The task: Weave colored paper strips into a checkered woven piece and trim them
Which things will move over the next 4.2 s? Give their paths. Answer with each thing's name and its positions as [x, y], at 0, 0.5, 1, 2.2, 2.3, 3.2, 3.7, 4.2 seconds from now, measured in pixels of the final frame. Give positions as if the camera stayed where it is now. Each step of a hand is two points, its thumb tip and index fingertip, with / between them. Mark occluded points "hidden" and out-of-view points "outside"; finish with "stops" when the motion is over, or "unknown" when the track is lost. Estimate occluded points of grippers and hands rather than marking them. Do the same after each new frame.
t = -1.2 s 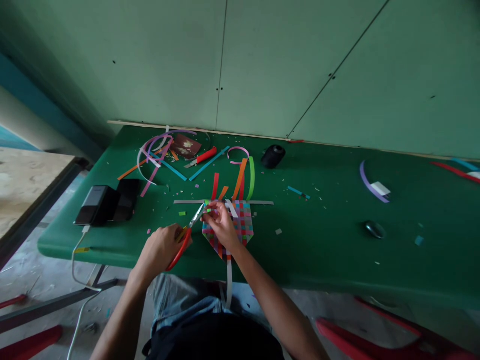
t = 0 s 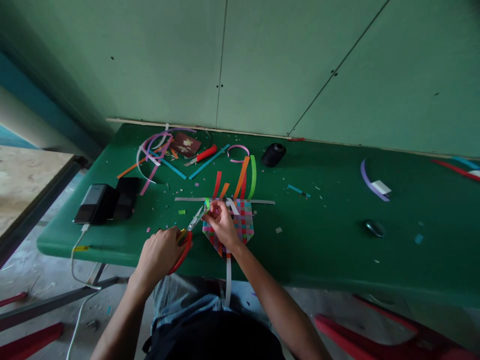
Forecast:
scissors with red and yellow handles: [187, 233] [186, 233] [187, 232] [147, 218] stops
left hand: [189, 237]/[178, 245] [189, 238]/[179, 244] [190, 235]/[179, 243] [152, 223]/[137, 215] [152, 226]/[139, 215] [214, 235]/[211, 221] [214, 240]/[212, 229] [214, 240]/[211, 228]
right hand: [203, 215]/[210, 205] [202, 216]/[209, 205] [202, 216]/[208, 206] [208, 208]/[206, 210] [207, 208]/[207, 209] [207, 198]/[205, 194] [207, 196]/[202, 193] [206, 198]/[202, 197]

